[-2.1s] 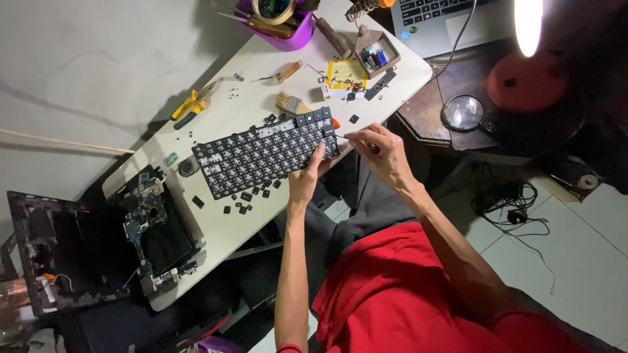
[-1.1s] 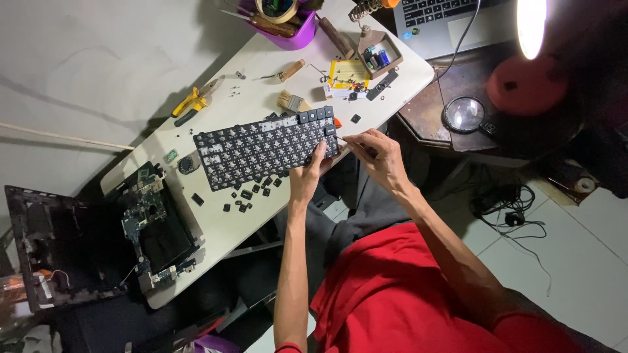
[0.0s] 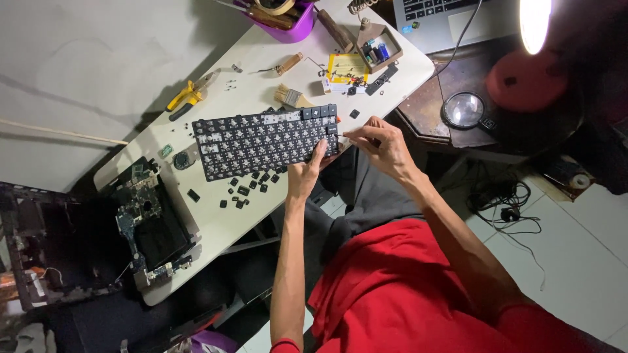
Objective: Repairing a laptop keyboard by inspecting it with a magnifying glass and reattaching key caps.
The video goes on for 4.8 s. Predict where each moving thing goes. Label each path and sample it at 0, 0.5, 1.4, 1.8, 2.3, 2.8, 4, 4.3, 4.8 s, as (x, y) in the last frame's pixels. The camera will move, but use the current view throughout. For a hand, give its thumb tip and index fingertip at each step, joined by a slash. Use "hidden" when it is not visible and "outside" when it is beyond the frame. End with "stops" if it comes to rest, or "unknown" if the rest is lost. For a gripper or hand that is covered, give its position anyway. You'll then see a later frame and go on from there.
small orange-and-black screwdriver: (360, 138) (361, 139) (362, 138) (380, 130) (351, 91) stops
black square key cap: (354, 114) (354, 114) (354, 114) (354, 114) (354, 114) (355, 110) (453, 100) (453, 102) (366, 79)
left hand: (327, 158)/(323, 145) (326, 158)/(322, 145) (328, 154)/(320, 144) (326, 149)/(321, 140) (323, 147)/(318, 137) (318, 129)/(316, 137) (316, 135)/(320, 138) (316, 136)/(318, 137) (320, 139)/(314, 133)
right hand: (352, 138)/(348, 136) (352, 138)/(349, 138) (351, 136)/(346, 135) (368, 123)/(355, 112) (364, 106)/(364, 105) (352, 115)/(353, 107) (454, 100)/(459, 95) (450, 99)/(456, 97) (367, 80)/(369, 72)

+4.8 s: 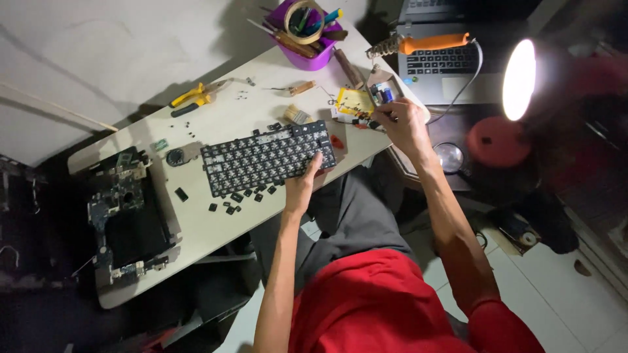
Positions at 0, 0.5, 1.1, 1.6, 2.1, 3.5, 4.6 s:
black square key cap: (374, 114) (350, 145) (347, 150) (345, 154) (348, 153) (338, 158) (332, 153)
left hand: (324, 159)/(317, 153) (326, 162)/(321, 155) (322, 159)/(319, 157) (321, 158)/(320, 156) (322, 162)/(321, 157) (311, 171)/(321, 159) (312, 170)/(321, 157)
right hand: (374, 115)/(376, 109) (348, 148)/(356, 140) (343, 158)/(348, 147) (340, 160)/(347, 148) (345, 155)/(348, 148) (334, 155)/(335, 154) (332, 153)/(336, 148)

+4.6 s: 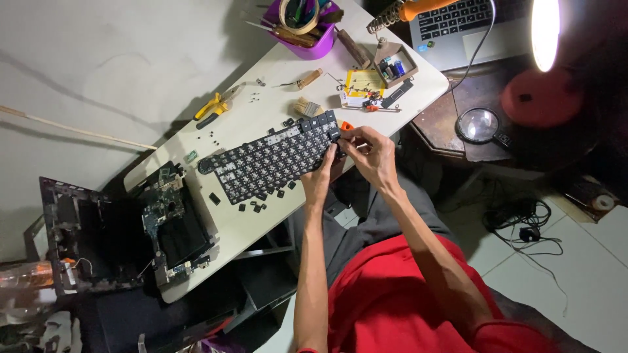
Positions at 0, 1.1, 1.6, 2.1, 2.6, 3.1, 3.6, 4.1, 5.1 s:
left hand: (330, 159)/(337, 145) (333, 163)/(336, 147) (327, 164)/(337, 147) (320, 158)/(337, 139) (338, 150)/(331, 138) (314, 157)/(313, 145) (339, 158)/(337, 143) (330, 155)/(331, 139) (325, 152)/(335, 138)

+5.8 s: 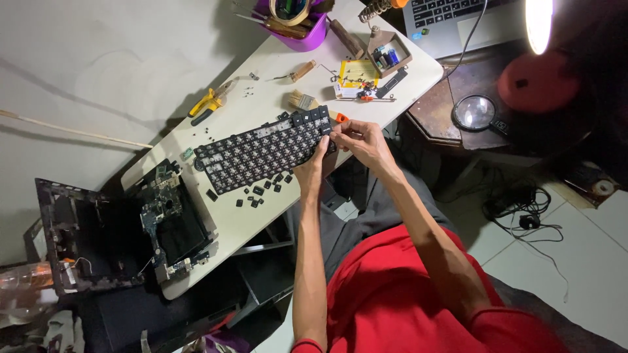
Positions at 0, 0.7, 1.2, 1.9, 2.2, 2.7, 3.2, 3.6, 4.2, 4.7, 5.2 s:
black laptop keyboard: (266, 150) (267, 148) (267, 150) (266, 149) (268, 146) (269, 145) (270, 145) (272, 152) (337, 204) (353, 211) (350, 213)
left hand: (327, 142)/(317, 133) (338, 141)/(321, 134) (340, 147)/(324, 139) (338, 140)/(323, 135) (335, 138)/(322, 133) (325, 130)/(315, 130) (324, 129)/(316, 128) (334, 143)/(327, 137) (310, 188)/(315, 166) (331, 192)/(338, 210) (328, 193)/(334, 185)
right hand: (331, 136)/(331, 133) (331, 136)/(333, 135) (331, 138)/(334, 139) (333, 138)/(337, 136) (334, 137)/(335, 138) (330, 139)/(333, 135) (330, 140)/(332, 137) (328, 143)/(330, 139) (349, 137)/(352, 143) (340, 164)/(346, 167) (331, 169)/(341, 173)

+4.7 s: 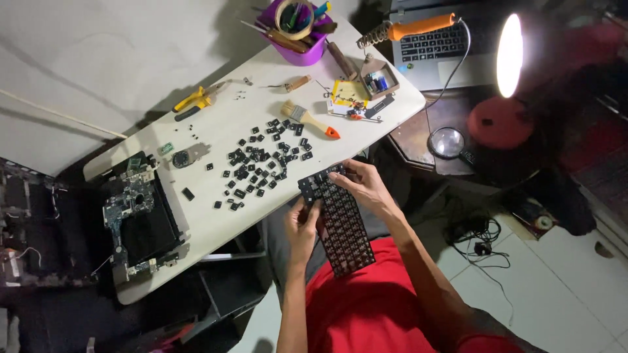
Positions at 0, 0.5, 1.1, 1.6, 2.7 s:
black laptop keyboard: (338, 221) (335, 222) (332, 224) (329, 224) (325, 228)
left hand: (319, 200)/(324, 219) (315, 201)/(321, 194) (312, 203)/(318, 204) (309, 203)/(312, 199) (276, 209)/(302, 195)
right hand: (330, 175)/(335, 178) (321, 178)/(330, 183) (316, 177)/(321, 178) (304, 182)/(311, 182) (302, 184)/(308, 186)

